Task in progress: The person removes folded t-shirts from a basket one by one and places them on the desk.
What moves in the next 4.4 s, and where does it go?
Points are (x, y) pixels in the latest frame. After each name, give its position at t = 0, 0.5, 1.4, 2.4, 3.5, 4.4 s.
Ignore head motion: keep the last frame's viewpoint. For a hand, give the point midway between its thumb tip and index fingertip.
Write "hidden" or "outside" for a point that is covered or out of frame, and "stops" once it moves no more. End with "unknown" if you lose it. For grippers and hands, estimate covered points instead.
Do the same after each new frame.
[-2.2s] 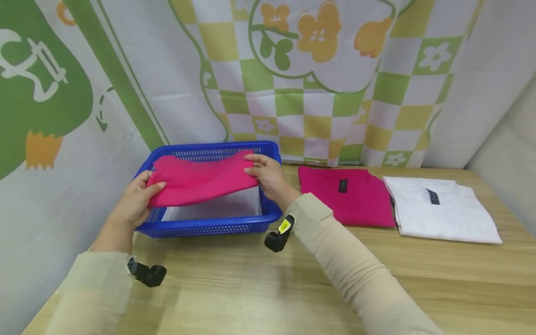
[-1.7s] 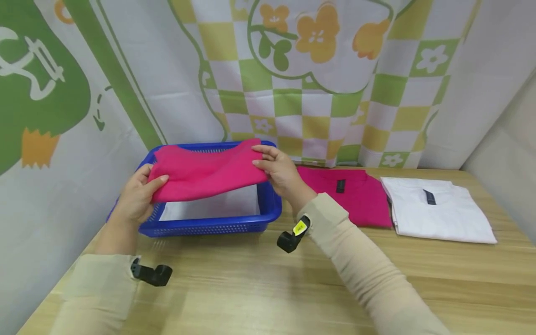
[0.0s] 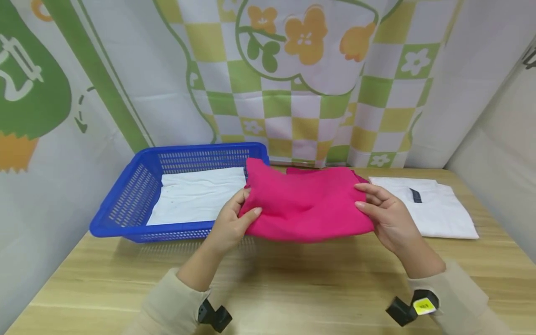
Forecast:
folded pink t-shirt: (307, 205) (331, 228) (336, 264) (321, 280) stops
left hand: (252, 207) (275, 231) (282, 263) (267, 288) (244, 232) (197, 188)
right hand: (346, 194) (369, 223) (373, 262) (364, 289) (322, 216) (256, 178)

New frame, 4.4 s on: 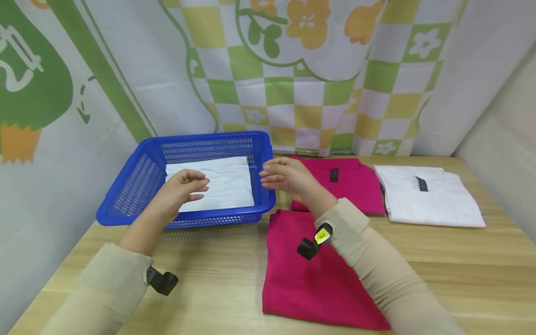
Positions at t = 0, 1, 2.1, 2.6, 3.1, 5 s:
folded white t-shirt: (212, 184) (212, 184) (212, 184) (201, 185) (201, 185) (191, 182)
left hand: (200, 179) (161, 188) (157, 196) (157, 198) (158, 201) unknown
right hand: (258, 168) (230, 174) (227, 187) (229, 192) (237, 197) (226, 173)

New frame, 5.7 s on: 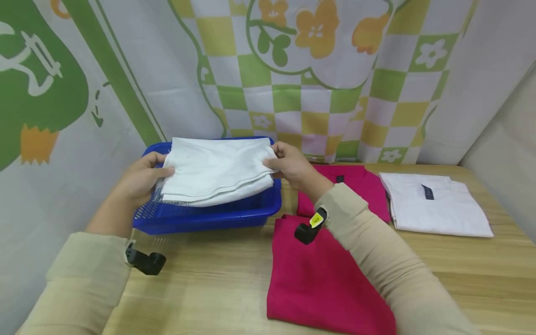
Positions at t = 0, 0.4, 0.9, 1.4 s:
folded white t-shirt: hidden (247, 168) (283, 174) hidden

